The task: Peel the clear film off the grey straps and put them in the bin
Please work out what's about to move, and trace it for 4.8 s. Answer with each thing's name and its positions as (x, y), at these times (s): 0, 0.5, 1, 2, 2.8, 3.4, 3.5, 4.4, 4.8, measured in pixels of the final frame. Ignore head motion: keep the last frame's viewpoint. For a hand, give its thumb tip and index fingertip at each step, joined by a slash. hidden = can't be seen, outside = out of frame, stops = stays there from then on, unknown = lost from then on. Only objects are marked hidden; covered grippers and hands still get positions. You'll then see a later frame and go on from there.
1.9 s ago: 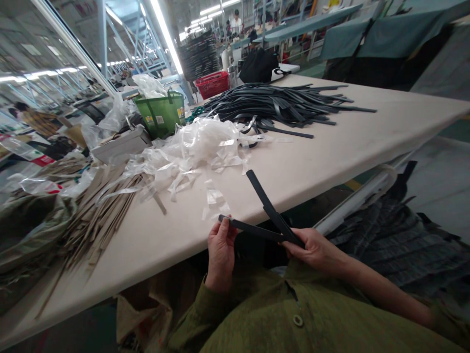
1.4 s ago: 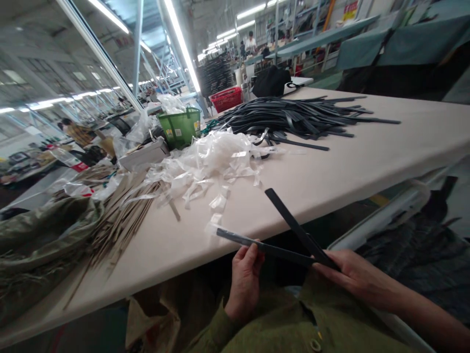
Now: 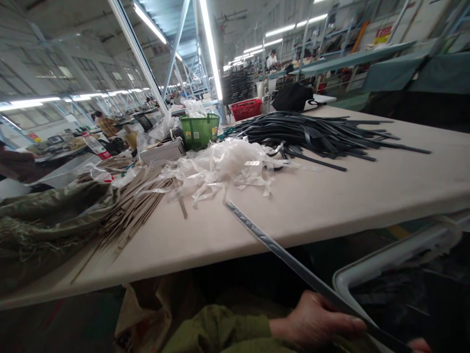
grey strap: (308, 277) (304, 273) (301, 263) (309, 293) (357, 303) (447, 348) outside hidden hidden
bunch of grey straps: hidden hidden (402, 320) outside (415, 225) hidden hidden outside (461, 316)
clear film strip: (272, 245) (274, 245) (285, 248) (309, 293) (350, 328) outside outside hidden hidden
left hand: (370, 331)/(365, 324) (388, 350)/(381, 322) (373, 323)/(366, 321) (224, 202)/(228, 196) (370, 293)/(367, 290) (366, 322)/(369, 315) (343, 300)/(344, 289) (309, 305)/(306, 292) (306, 306)/(303, 292)

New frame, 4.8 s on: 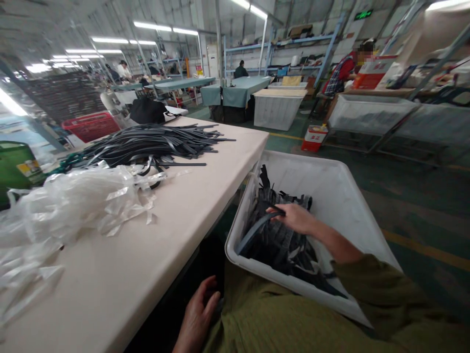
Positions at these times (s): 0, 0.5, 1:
bunch of grey straps: (264, 220) (329, 179) (180, 253)
left hand: (217, 291)/(215, 279) (220, 294)/(220, 283) (185, 281)/(192, 269)
right hand: (272, 218)/(267, 214) (321, 189)/(304, 195) (198, 261)/(198, 293)

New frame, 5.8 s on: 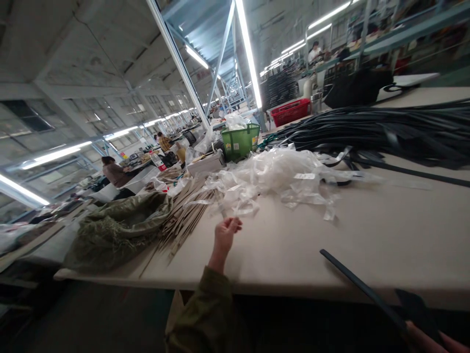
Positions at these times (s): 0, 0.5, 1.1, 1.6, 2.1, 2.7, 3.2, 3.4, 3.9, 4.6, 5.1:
bunch of grey straps: hidden hidden (420, 312) (322, 279) (295, 270) outside outside outside (404, 351) outside outside
grey strap: hidden hidden (364, 282) (286, 273) (265, 272) (366, 327) (351, 324) (348, 323) (333, 304) (332, 305) (358, 319)
clear film strip: (222, 208) (203, 199) (257, 238) (263, 242) (266, 248) (273, 249) (274, 252) (275, 251) (278, 249) (274, 247) (297, 244)
left hand: (237, 217)/(239, 224) (220, 203)/(219, 204) (290, 266)/(285, 268) (306, 308)/(312, 315) (306, 308)/(312, 312) (291, 261)/(288, 266) (291, 264)/(289, 268) (291, 266)/(290, 269) (314, 283)/(310, 283) (339, 308)/(342, 308) outside

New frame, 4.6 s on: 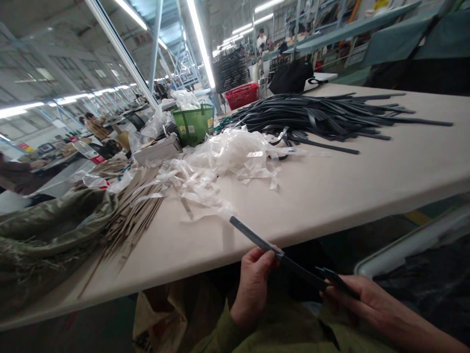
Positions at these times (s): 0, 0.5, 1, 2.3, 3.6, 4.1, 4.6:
bunch of grey straps: (338, 282) (365, 299) hidden (346, 278) hidden hidden (408, 247)
grey strap: (275, 252) (291, 256) (294, 249) (278, 234) (280, 239) (266, 240) (293, 325)
clear film strip: (231, 220) (249, 213) (263, 221) (261, 219) (272, 233) (266, 240) (293, 325)
left hand: (279, 252)/(282, 252) (320, 276)/(320, 273) (338, 281)/(337, 277) (332, 276)/(332, 276) (307, 253)/(311, 262) (236, 195)/(238, 194) (245, 219)/(249, 218)
right hand: (318, 282)/(328, 306) (344, 297)/(350, 320) unknown

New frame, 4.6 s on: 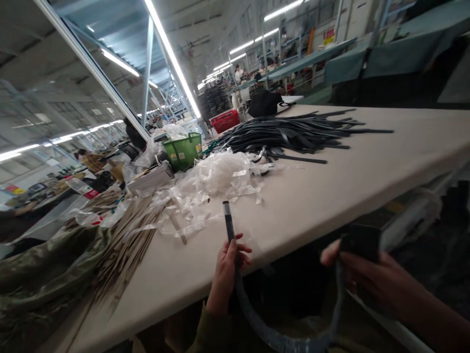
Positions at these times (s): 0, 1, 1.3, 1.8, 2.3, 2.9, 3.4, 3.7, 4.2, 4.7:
bunch of grey straps: (360, 245) (296, 235) (329, 236) (417, 261) hidden outside hidden (464, 316) outside outside
grey strap: (283, 341) (252, 349) (308, 286) (361, 297) outside hidden hidden hidden hidden hidden
clear film strip: (283, 341) (252, 349) (312, 312) (362, 329) outside hidden hidden hidden hidden hidden
left hand: (233, 238)/(238, 236) (232, 254)/(237, 245) (293, 274)/(300, 269) (355, 303)/(358, 317) (353, 306)/(346, 283) (323, 304)/(310, 282) (290, 298)/(286, 289) (296, 305)/(290, 296) (279, 294)/(277, 298) (274, 282)/(268, 277)
right hand: (330, 247)/(317, 256) (282, 241)/(273, 249) (308, 240)/(295, 242) (379, 255)/(355, 257) unknown

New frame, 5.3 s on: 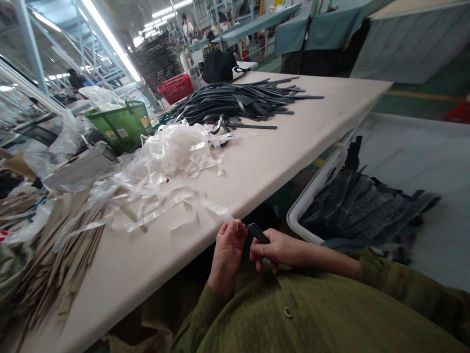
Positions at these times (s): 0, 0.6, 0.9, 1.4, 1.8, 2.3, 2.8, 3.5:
bunch of grey straps: (258, 234) (256, 232) (257, 235) (254, 232) (250, 225) (259, 235) (261, 235) (265, 244)
clear film strip: (202, 201) (217, 204) (219, 205) (210, 199) (218, 199) (221, 197) (225, 196) (216, 200)
left hand: (234, 221)/(233, 224) (243, 221)/(243, 222) (245, 221)/(247, 226) (235, 221)/(232, 222) (252, 226)/(250, 226) (252, 227)/(251, 225) (257, 227)/(256, 225) (246, 220)/(246, 219)
right hand: (247, 253)/(253, 260) (246, 252)/(251, 258) (247, 247)/(251, 257) (267, 248)/(270, 252) (264, 233)/(268, 250) (266, 238)/(262, 244) (271, 248)/(280, 256) (299, 253)/(288, 269)

